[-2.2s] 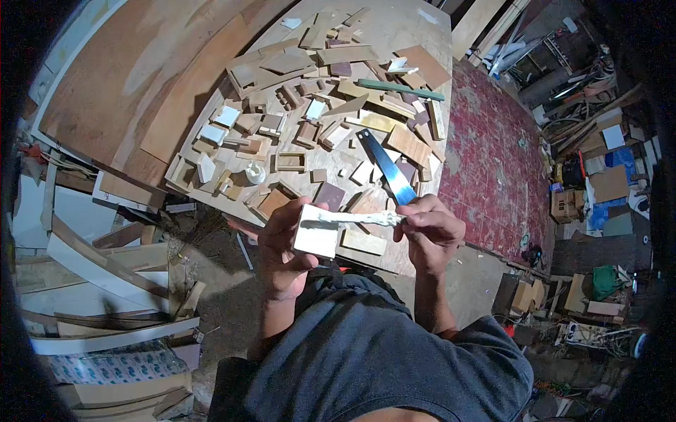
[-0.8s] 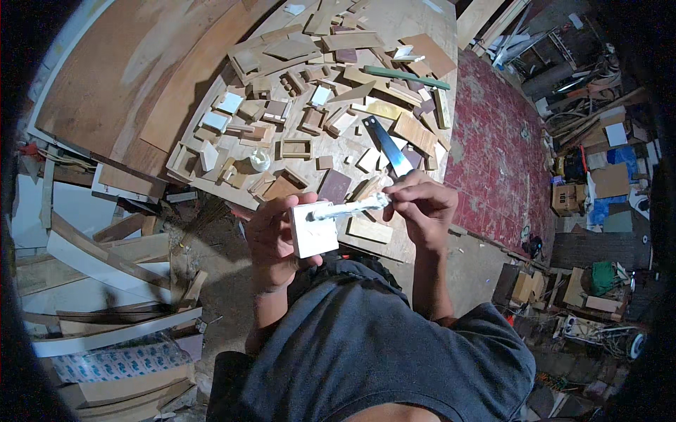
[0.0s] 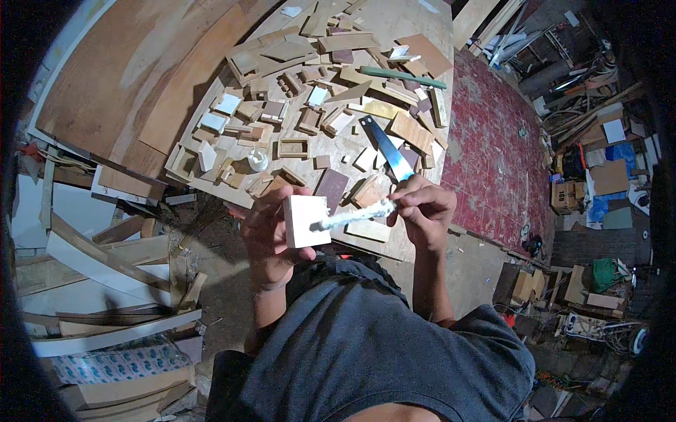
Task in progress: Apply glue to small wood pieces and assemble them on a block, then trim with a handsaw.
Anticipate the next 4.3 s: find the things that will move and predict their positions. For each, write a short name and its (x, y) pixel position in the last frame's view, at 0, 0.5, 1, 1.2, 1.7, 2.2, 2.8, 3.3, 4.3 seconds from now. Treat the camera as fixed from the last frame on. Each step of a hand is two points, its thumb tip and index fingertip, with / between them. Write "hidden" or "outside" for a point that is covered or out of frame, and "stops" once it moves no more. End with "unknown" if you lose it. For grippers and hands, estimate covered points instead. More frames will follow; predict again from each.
small pale square wood block: (307, 222) (305, 228) (306, 229) (306, 228) (296, 235) (289, 243) (287, 252) (276, 252) (229, 281)
white glue-coated applicator stick: (357, 214) (350, 213) (353, 213) (332, 217) (336, 225) (338, 244) (331, 250) (310, 236) (262, 154)
left hand: (314, 256)/(281, 185) (317, 257)/(273, 199) (322, 258)/(274, 200) (320, 256)/(278, 198) (303, 262)/(269, 205) (289, 267)/(268, 213) (278, 284)/(277, 219) (273, 276)/(261, 223) (231, 292)/(218, 274)
right hand: (400, 207)/(401, 200) (395, 202)/(386, 197) (393, 214)/(390, 208) (374, 229)/(379, 223) (381, 243)/(386, 233) (376, 258)/(380, 256) (377, 272)/(379, 262) (359, 254)/(357, 246) (265, 155)/(268, 153)

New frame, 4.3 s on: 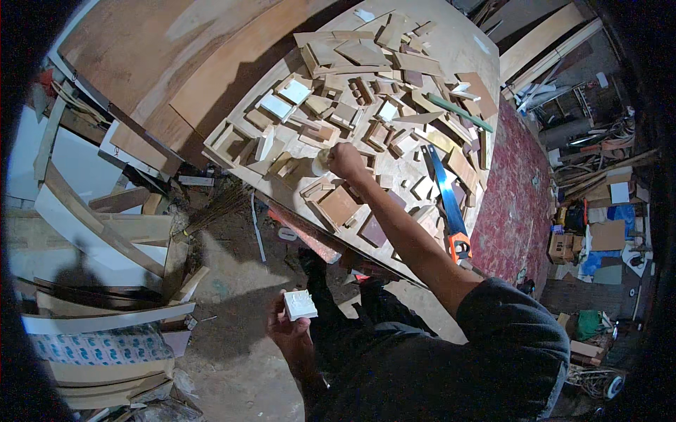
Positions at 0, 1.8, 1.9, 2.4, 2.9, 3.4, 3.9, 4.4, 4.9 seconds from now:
small pale square wood block: (300, 305) (471, 260) (481, 263) (489, 278) (473, 284) (471, 285) (478, 286) (479, 284) (479, 278)
white glue-coated applicator stick: (327, 158) (485, 256) (497, 270) (498, 279) (502, 287) (486, 295) (493, 288) (491, 282) (481, 281)
left hand: (306, 319)/(280, 293) (476, 282)/(453, 230) (486, 286)/(466, 234) (495, 304)/(477, 242) (478, 309)/(463, 247) (474, 313)/(459, 246) (478, 314)/(469, 248) (483, 310)/(470, 243) (489, 297)/(470, 243)
right hand: (332, 160)/(334, 159) (496, 277)/(508, 271) (508, 286)/(517, 284) (510, 301)/(515, 297) (514, 306)/(518, 304) (500, 315)/(504, 315) (511, 309)/(509, 304) (508, 302)/(511, 297) (497, 294)/(505, 293)

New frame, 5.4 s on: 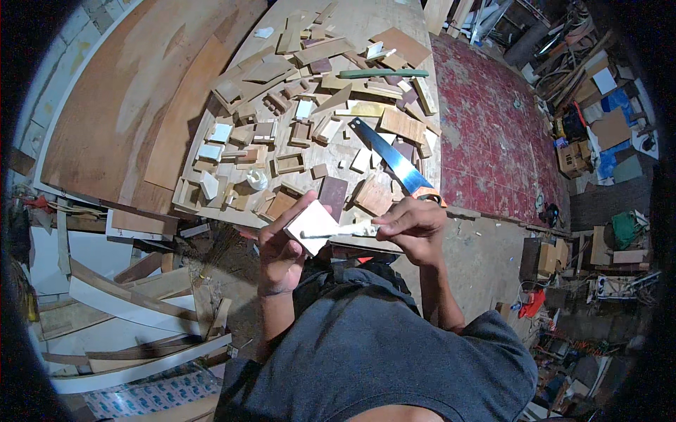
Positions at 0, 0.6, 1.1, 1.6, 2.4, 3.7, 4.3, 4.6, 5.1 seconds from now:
small pale square wood block: (312, 228) (310, 217) (314, 214) (319, 219) (310, 233) (312, 240) (319, 250) (317, 252) (317, 256)
white glue-coated applicator stick: (341, 230) (349, 226) (348, 206) (347, 203) (346, 226) (338, 229) (341, 221) (341, 236) (341, 228)
left hand: (298, 249)/(310, 197) (298, 237)/(300, 185) (298, 233)/(304, 185) (302, 235)/(311, 192) (302, 256)/(294, 199) (316, 270)/(284, 209) (324, 279)/(291, 219) (323, 282)/(291, 220) (323, 286)/(293, 226)
right hand: (382, 233)/(384, 226) (386, 214)/(389, 211) (388, 198)/(390, 194) (390, 197)/(392, 196) (385, 218)/(388, 216) (376, 223)/(385, 220) (379, 225)/(388, 223) (379, 236)/(388, 232) (380, 242)/(389, 238)

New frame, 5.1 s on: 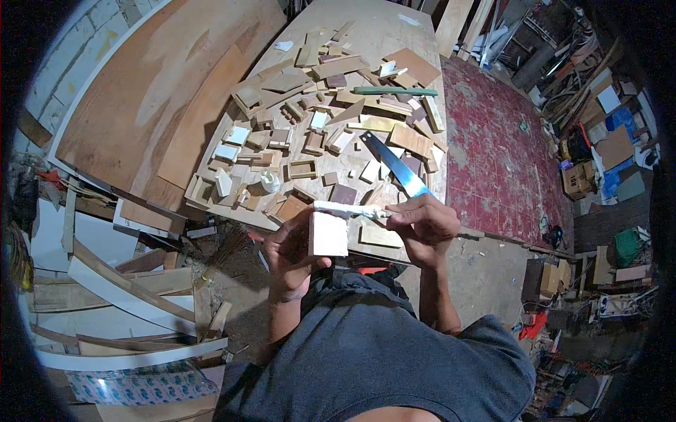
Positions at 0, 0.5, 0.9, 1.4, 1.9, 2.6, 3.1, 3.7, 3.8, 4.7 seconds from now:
small pale square wood block: (328, 234) (322, 229) (324, 222) (327, 210) (318, 203) (309, 203) (300, 199) (303, 208) (301, 209) (297, 221)
white glue-coated applicator stick: (352, 210) (349, 236) (356, 224) (364, 189) (365, 219) (341, 209) (340, 222) (348, 208) (342, 213) (340, 227)
left hand: (332, 263)/(308, 207) (326, 257)/(303, 201) (326, 248)/(304, 196) (328, 235)/(306, 187) (324, 225)/(299, 184) (320, 225)/(287, 186) (315, 218)/(272, 192) (319, 225)/(274, 200) (317, 225)/(272, 201) (311, 240)/(264, 214)
right hand: (386, 225)/(395, 221) (386, 230)/(392, 226) (395, 220)/(399, 218) (397, 202)/(401, 197) (398, 215)/(402, 212) (381, 213)/(382, 207) (378, 227)/(378, 220) (382, 226)/(382, 219) (377, 229)/(376, 223) (384, 238)/(382, 233)

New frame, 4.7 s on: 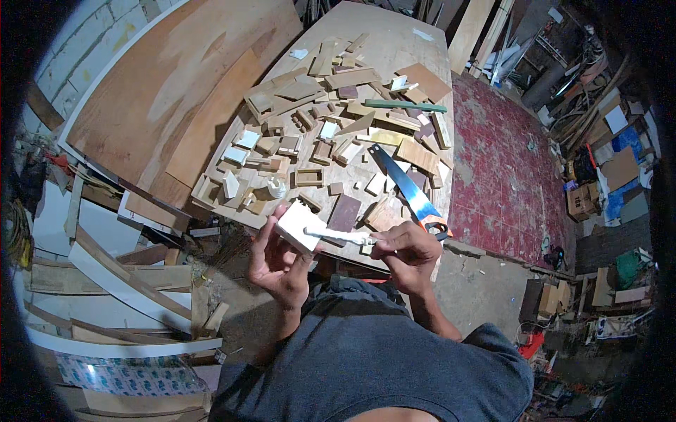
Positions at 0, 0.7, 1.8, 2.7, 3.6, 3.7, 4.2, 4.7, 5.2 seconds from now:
small pale square wood block: (300, 227) (306, 243) hidden hidden (291, 235) (290, 233) (290, 232) (297, 225) (303, 225)
white glue-coated applicator stick: (341, 235) (339, 256) (325, 261) (307, 279) (336, 250) (328, 260) (327, 257) (331, 243) (332, 244)
left hand: (312, 246)/(269, 217) (317, 259)/(270, 235) unknown
right hand: (384, 249)/(382, 244) (385, 266)/(388, 262) (370, 277)/(371, 270) (358, 294)/(360, 291) (377, 274)/(383, 268) (367, 279)/(369, 273) (368, 272)/(371, 268) (368, 269)/(370, 262) (378, 261)/(379, 254)

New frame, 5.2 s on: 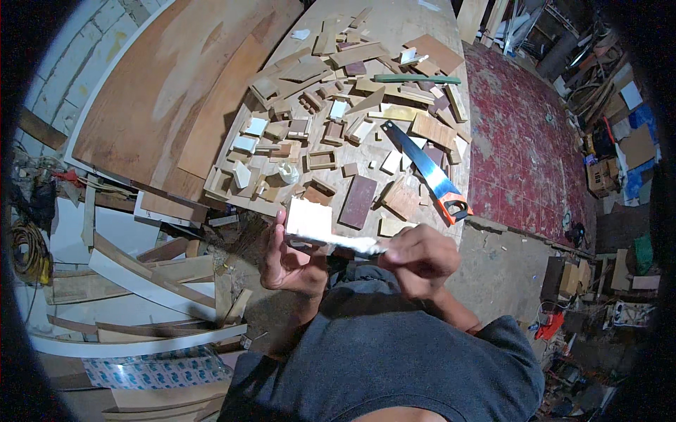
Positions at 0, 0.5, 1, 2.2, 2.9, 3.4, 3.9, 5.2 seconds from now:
small pale square wood block: (308, 220) (305, 219) (303, 216) (299, 203) (303, 206) (294, 214) (298, 213) (297, 219)
white glue-coated applicator stick: (338, 241) (338, 230) (342, 220) (347, 199) (338, 223) (334, 225) (342, 206) (334, 213)
left hand: (318, 241)/(276, 225) (315, 236)/(272, 222) (316, 232)/(269, 220) (317, 218)/(266, 204) (322, 222)/(272, 209) (312, 230)/(263, 216) (315, 228)/(265, 212) (313, 235)/(264, 221)
right hand: (389, 257)/(389, 251) (385, 251)/(385, 243) (385, 244)/(386, 238) (391, 220)/(389, 214) (388, 234)/(386, 226) (384, 241)/(377, 232) (379, 233)/(378, 227) (377, 239)/(375, 233)

